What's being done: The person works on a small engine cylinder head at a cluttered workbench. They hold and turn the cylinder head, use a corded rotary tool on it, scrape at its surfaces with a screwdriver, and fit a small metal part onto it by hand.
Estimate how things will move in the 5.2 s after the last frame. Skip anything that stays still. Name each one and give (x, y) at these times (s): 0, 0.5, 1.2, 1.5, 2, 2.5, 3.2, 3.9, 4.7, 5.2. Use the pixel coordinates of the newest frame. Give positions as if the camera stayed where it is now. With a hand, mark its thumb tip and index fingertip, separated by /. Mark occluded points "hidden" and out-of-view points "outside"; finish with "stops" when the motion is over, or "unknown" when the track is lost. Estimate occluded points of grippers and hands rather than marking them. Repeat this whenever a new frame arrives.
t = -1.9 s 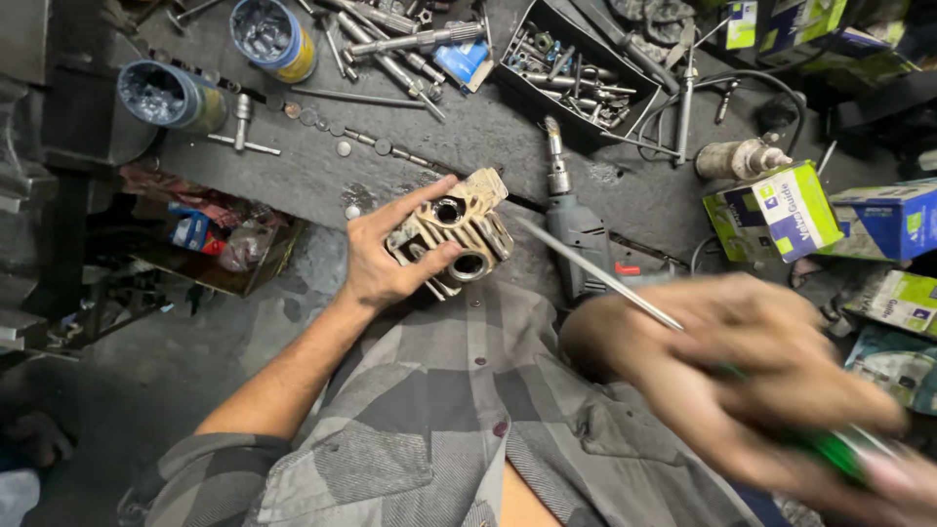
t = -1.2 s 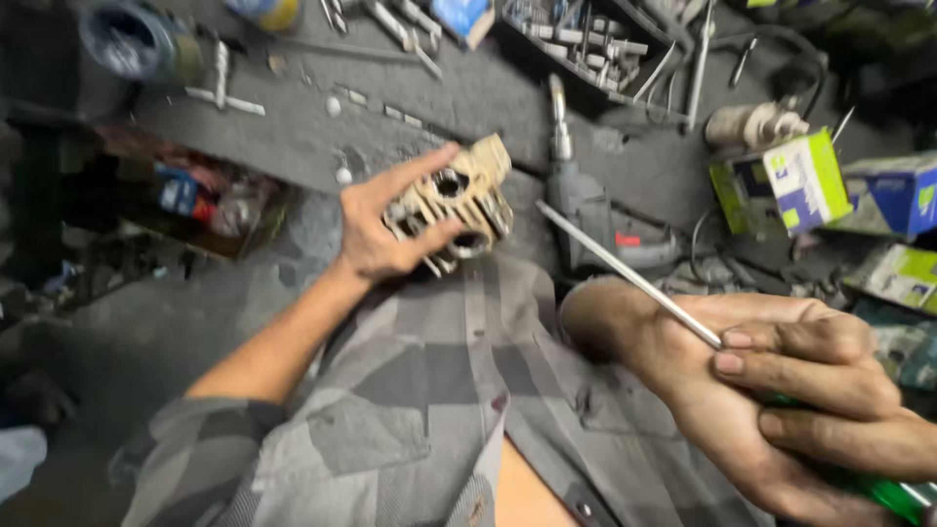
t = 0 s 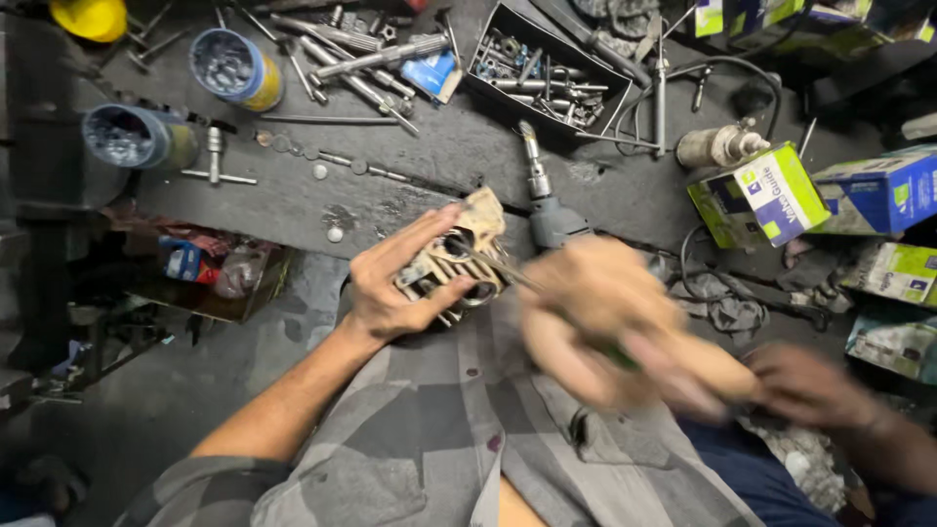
finned metal cylinder head: (460, 261) (453, 256) (462, 257) (457, 257) (435, 252) (454, 259) (351, 220) (468, 223) (471, 209) (482, 214)
green-handled screwdriver: (530, 290) (625, 359) (527, 292) (540, 304) (648, 369) (543, 321) (592, 302) (594, 250) (471, 157) (532, 192)
left hand: (460, 277)/(440, 212) (463, 274)/(440, 213) (460, 279)/(441, 218) (459, 280)/(440, 219) (442, 267)/(419, 205) (455, 277)/(442, 218) (278, 184)/(296, 172) (449, 144)/(468, 133) (510, 235)/(447, 152) (517, 241)/(451, 149)
right hand: (733, 455)/(695, 372) (741, 477)/(682, 406) (669, 417)/(623, 355) (701, 445)/(652, 378) (732, 463)/(702, 393) (606, 398)/(581, 348) (795, 486)/(734, 407) (779, 341)/(705, 300) (537, 174)/(544, 206) (635, 244)/(617, 246)

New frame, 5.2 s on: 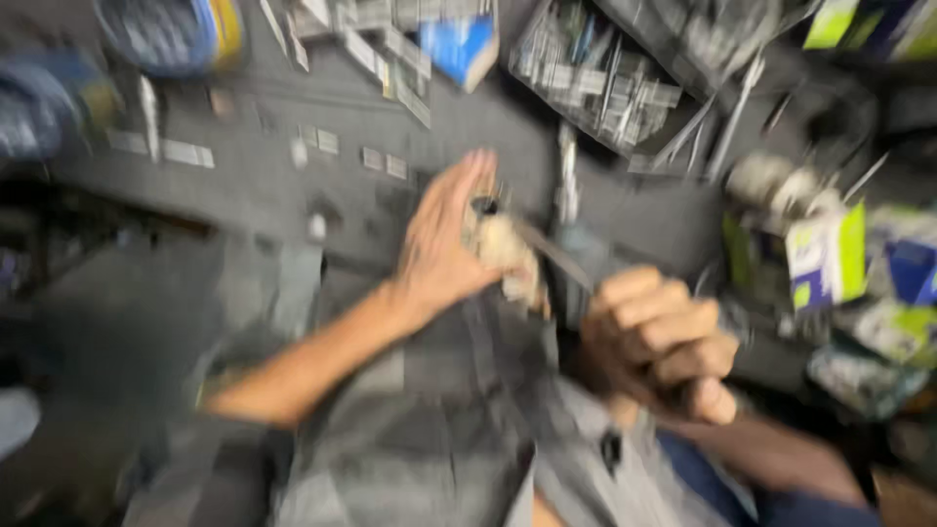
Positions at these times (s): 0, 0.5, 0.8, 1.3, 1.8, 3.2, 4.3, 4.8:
finned metal cylinder head: (498, 239) (483, 229) (499, 239) (491, 212) (511, 237) (505, 241) (448, 226) (472, 237)
green-handled screwdriver: (571, 266) (578, 262) (582, 259) (566, 275) (546, 297) (545, 248) (692, 347) (701, 340)
left hand: (531, 269)/(472, 157) (519, 261)/(487, 172) (531, 260)/(489, 162) (498, 235)/(487, 169) (536, 261)/(501, 170) (526, 261)/(492, 176) (413, 152)/(504, 111) (413, 198)/(489, 139)
right hand: (689, 396)/(658, 362) (607, 265)/(569, 288) (789, 334)/(692, 342) (508, 311)/(490, 298) (645, 430)/(610, 410) (720, 313)/(650, 338) (874, 492)/(787, 434) (791, 485)/(731, 443)

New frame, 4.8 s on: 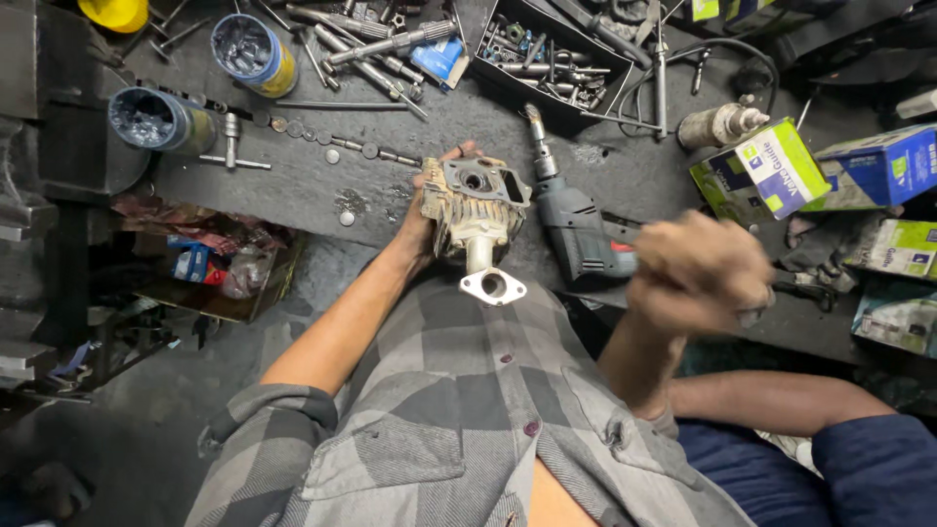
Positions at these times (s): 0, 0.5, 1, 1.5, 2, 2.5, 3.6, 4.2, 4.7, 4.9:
finned metal cylinder head: (474, 208) (495, 178) (496, 190) (488, 175) (485, 185) stops
green-handled screwdriver: (669, 209) (668, 189) (667, 166) (703, 215) (525, 214) hidden (600, 203) (549, 183) (623, 196) (566, 179)
left hand: (421, 165)/(476, 135) (474, 146)/(448, 107) (525, 276)/(550, 263) (515, 278)/(565, 256) (466, 284)/(508, 256) (474, 276)/(506, 245) (470, 280)/(503, 244) (469, 279)/(503, 246) (468, 268)/(501, 242) (464, 271)/(500, 243)
right hand: (762, 261)/(713, 266) (580, 243)/(582, 260) (773, 263)/(711, 257) (850, 371)/(792, 314) (602, 279)/(588, 296) (582, 250)/(570, 265) (689, 266)/(672, 272) (657, 228)/(644, 241) (713, 249)/(691, 256) (677, 215)/(664, 231)

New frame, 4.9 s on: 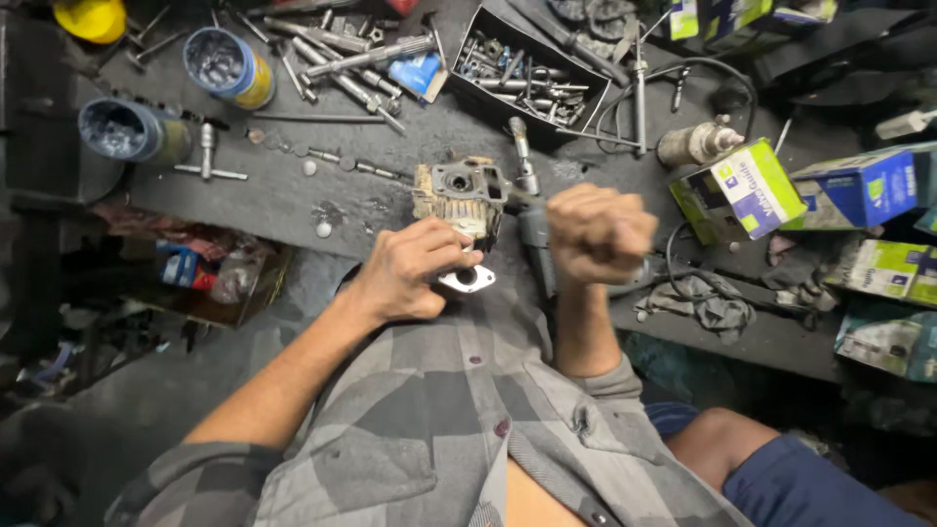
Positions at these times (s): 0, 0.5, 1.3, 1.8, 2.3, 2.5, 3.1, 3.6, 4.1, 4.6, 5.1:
green-handled screwdriver: (533, 201) (587, 213) (427, 245) (407, 232) (413, 220) (410, 215) (429, 197) (428, 195) (424, 198) hidden hidden
left hand: (437, 288)/(472, 260) (440, 291)/(475, 260) (428, 273)/(436, 234) (461, 234)/(424, 161) (465, 243)/(425, 156) (465, 249)/(424, 161) (460, 242)/(425, 158) (456, 239)/(423, 161) (462, 251)/(424, 165) (438, 213)/(425, 157) (442, 232)/(420, 165)
right hand: (639, 241)/(631, 254) (675, 278)/(650, 276) (363, 335)/(383, 305) (325, 332)/(355, 316) (327, 309)/(351, 295) (334, 289)/(353, 279) (355, 277)/(367, 268) (356, 284)/(371, 280) (349, 283)/(368, 278) (368, 255)/(380, 251) (376, 232)/(385, 233)

